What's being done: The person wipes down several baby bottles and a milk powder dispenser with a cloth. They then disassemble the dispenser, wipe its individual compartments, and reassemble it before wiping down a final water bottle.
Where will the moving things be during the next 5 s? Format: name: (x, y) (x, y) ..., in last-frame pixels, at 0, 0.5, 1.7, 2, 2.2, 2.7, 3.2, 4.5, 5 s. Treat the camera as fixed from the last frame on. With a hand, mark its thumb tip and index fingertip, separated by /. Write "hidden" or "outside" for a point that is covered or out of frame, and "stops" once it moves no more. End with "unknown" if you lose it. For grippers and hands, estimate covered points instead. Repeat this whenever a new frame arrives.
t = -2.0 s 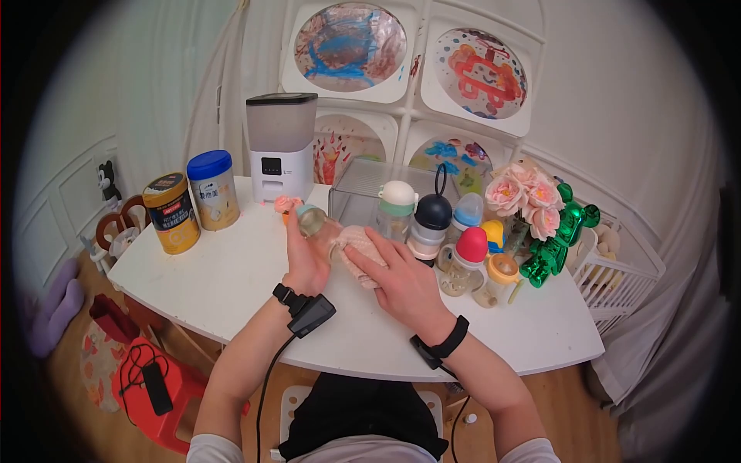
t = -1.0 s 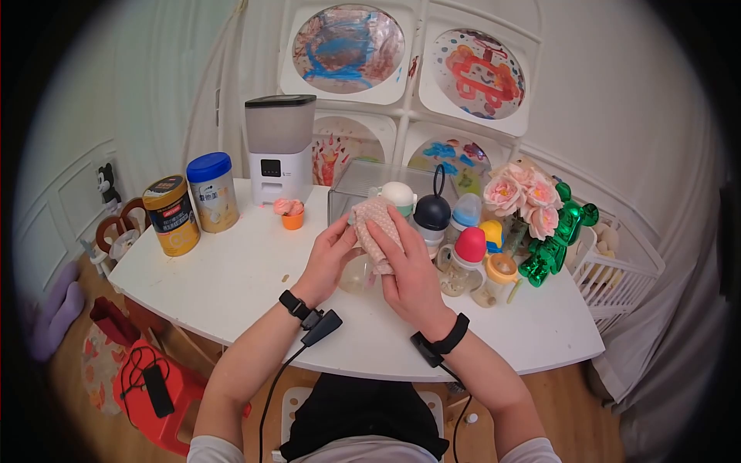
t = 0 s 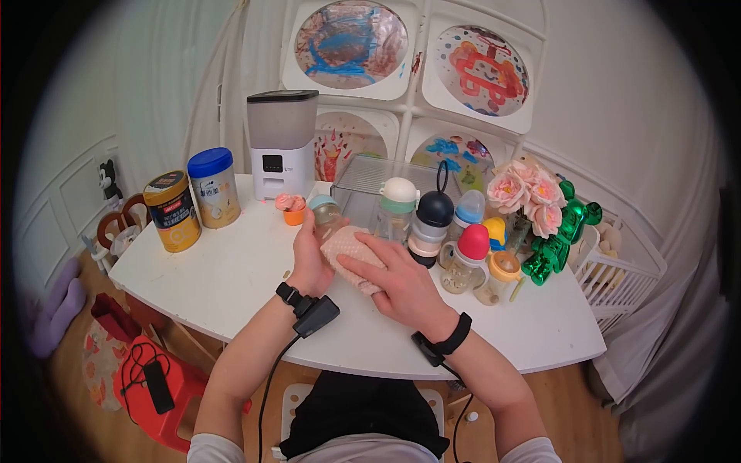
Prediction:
clear baby bottle with teal collar: (332, 229) (324, 226) (359, 251) (341, 225) (335, 223) (331, 223) (334, 223) (339, 223) (324, 225)
pink textured cloth: (351, 252) (359, 254) (377, 227) (358, 246) (355, 252) (351, 247) (392, 229) (352, 251) (348, 253)
left hand: (306, 209)/(336, 212) (297, 201)/(325, 206) (355, 222)/(359, 203) (325, 206)/(342, 202) (311, 205)/(329, 203) (312, 211)/(346, 211) (309, 199)/(337, 202) (323, 204)/(347, 209) (298, 206)/(332, 211)
right hand: (379, 285)/(342, 260) (382, 284)/(348, 256) (394, 260)/(370, 222) (380, 279)/(350, 247) (378, 282)/(346, 254) (382, 280)/(341, 259) (404, 259)/(390, 229) (378, 283)/(344, 251) (378, 286)/(336, 263)

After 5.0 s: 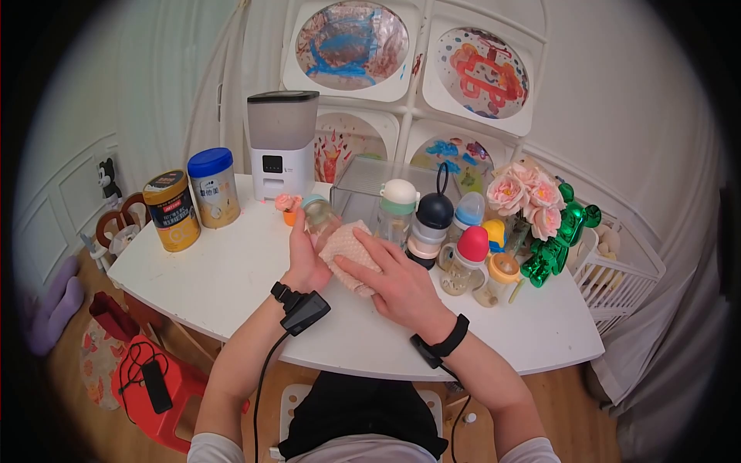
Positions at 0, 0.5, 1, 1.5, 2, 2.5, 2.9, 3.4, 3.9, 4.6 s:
clear baby bottle with teal collar: (324, 226) (324, 227) (344, 224) (360, 253) (360, 251) (329, 223) (321, 223) (324, 224) (359, 251) (332, 225)
pink textured cloth: (348, 253) (363, 255) (413, 223) (383, 224) (377, 228) (348, 258) (351, 252) (372, 246) (380, 228) (348, 257)
left hand: (298, 207)/(332, 212) (299, 203)/(327, 208) (325, 202)/(347, 207) (355, 221)/(373, 219) (357, 222)/(367, 223) (307, 201)/(334, 213) (290, 203)/(328, 207) (301, 200)/(329, 206) (353, 223)/(371, 209) (305, 203)/(341, 213)
right hand: (378, 287)/(336, 264) (384, 284)/(351, 258) (414, 253)/(413, 213) (396, 259)/(383, 216) (392, 264)/(376, 221) (375, 290)/(342, 265) (379, 287)/(341, 263) (391, 277)/(370, 252) (400, 257)/(386, 220) (378, 290)/(341, 268)

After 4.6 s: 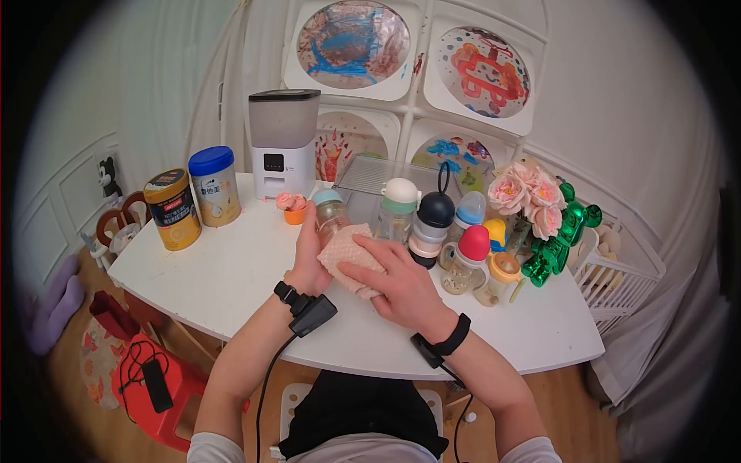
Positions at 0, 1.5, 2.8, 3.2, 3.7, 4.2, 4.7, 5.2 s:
clear baby bottle with teal collar: (333, 223) (358, 254) (325, 226) (334, 228) (362, 258) (347, 227) (333, 223) (323, 226)
pink textured cloth: (350, 256) (372, 227) (353, 249) (384, 231) (377, 226) (355, 247) (343, 253) (357, 253)
left hand: (306, 202)/(342, 211) (348, 217)/(361, 209) (299, 209)/(331, 210) (300, 202)/(332, 202) (357, 223)/(367, 204) (324, 207)/(348, 208) (314, 211)/(351, 215) (299, 203)/(330, 204)
right hand: (379, 289)/(342, 266) (391, 265)/(374, 221) (381, 280)/(350, 257) (400, 263)/(386, 231) (400, 259)/(394, 215) (381, 280)/(352, 247) (375, 284)/(340, 265) (385, 281)/(354, 259)

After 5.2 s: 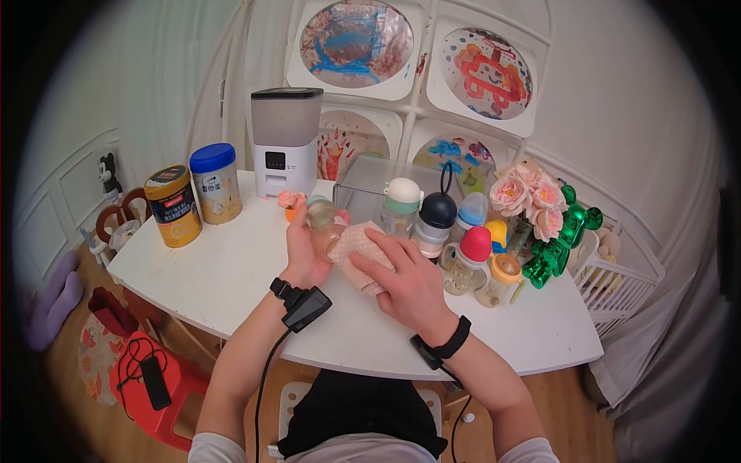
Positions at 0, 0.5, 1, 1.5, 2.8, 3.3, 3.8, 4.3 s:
clear baby bottle with teal collar: (325, 225) (351, 234) (365, 252) (337, 222) (350, 228) (360, 245) (333, 221) (325, 226)
pink textured cloth: (360, 252) (422, 218) (381, 226) (348, 254) (421, 213) (379, 226) (348, 252) (350, 246)
left hand: (301, 202)/(332, 203) (324, 201)/(355, 201) (352, 216)/(367, 204) (313, 205)/(350, 210) (341, 202)/(352, 198) (356, 215)/(364, 204) (314, 198)/(339, 205) (305, 202)/(341, 211)
right hand: (387, 281)/(357, 258) (422, 255)/(424, 213) (398, 260)/(382, 219) (382, 287)/(342, 264) (425, 242)/(424, 203) (393, 261)/(381, 218) (379, 285)/(345, 260) (377, 277)/(349, 264)

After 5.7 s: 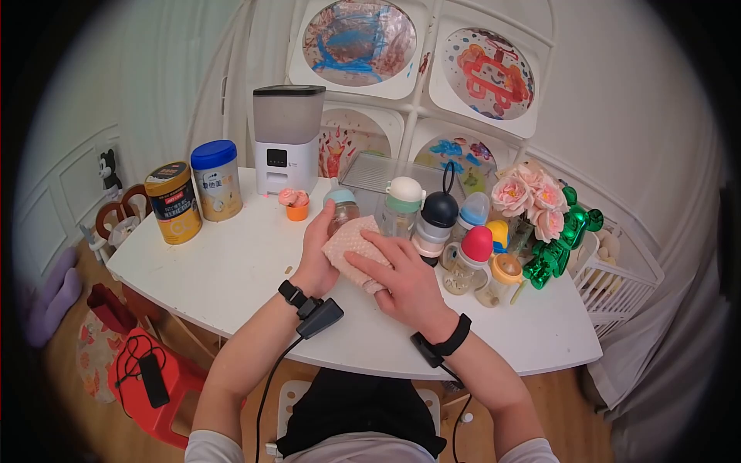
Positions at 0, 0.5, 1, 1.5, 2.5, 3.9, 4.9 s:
clear baby bottle with teal collar: (344, 221) (329, 221) (330, 222) (368, 240) (336, 219) (364, 254) (329, 224)
pink textured cloth: (355, 249) (354, 242) (383, 238) (419, 217) (348, 257) (380, 221) (358, 244)
left hand: (327, 201)/(355, 209) (313, 199)/(349, 209) (295, 197)/(326, 199) (350, 213)/(376, 204) (313, 202)/(351, 207) (354, 216)/(373, 206) (312, 208)/(343, 206)
right hand: (382, 282)/(349, 258) (381, 274)/(354, 258) (403, 268)/(383, 243) (422, 254)/(416, 212) (383, 291)/(344, 275) (392, 260)/(381, 220) (384, 282)/(359, 261)

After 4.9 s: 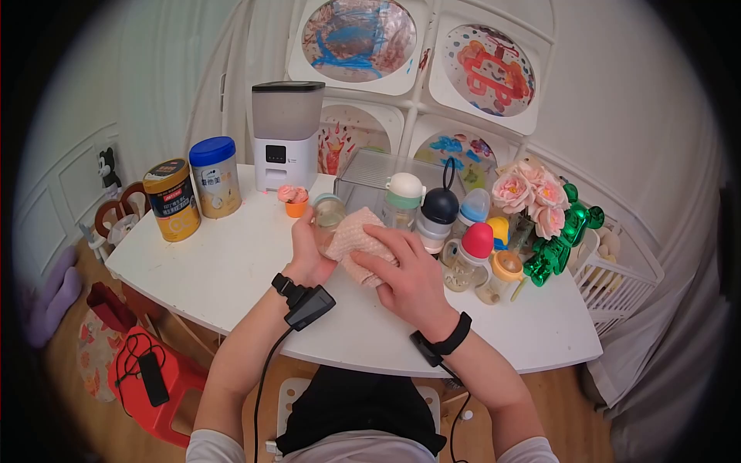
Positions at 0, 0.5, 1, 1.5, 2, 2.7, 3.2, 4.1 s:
clear baby bottle with teal collar: (329, 220) (345, 222) (358, 255) (346, 215) (331, 215) (337, 221) (358, 248) (327, 217)
pink textured cloth: (358, 241) (410, 211) (372, 218) (349, 245) (349, 247) (392, 223) (373, 222) (356, 238)
left hand: (312, 204)/(342, 203) (330, 193)/(352, 201) (353, 217)/(369, 204) (325, 197)/(352, 207) (314, 203)/(347, 205) (309, 191)/(341, 195) (347, 210)/(361, 197) (306, 200)/(340, 200)
right hand: (384, 279)/(359, 258) (417, 250)/(409, 214) (396, 261)/(374, 222) (382, 279)/(350, 257) (380, 283)/(348, 262) (415, 253)/(400, 225) (394, 260)/(374, 221) (383, 272)/(356, 252)

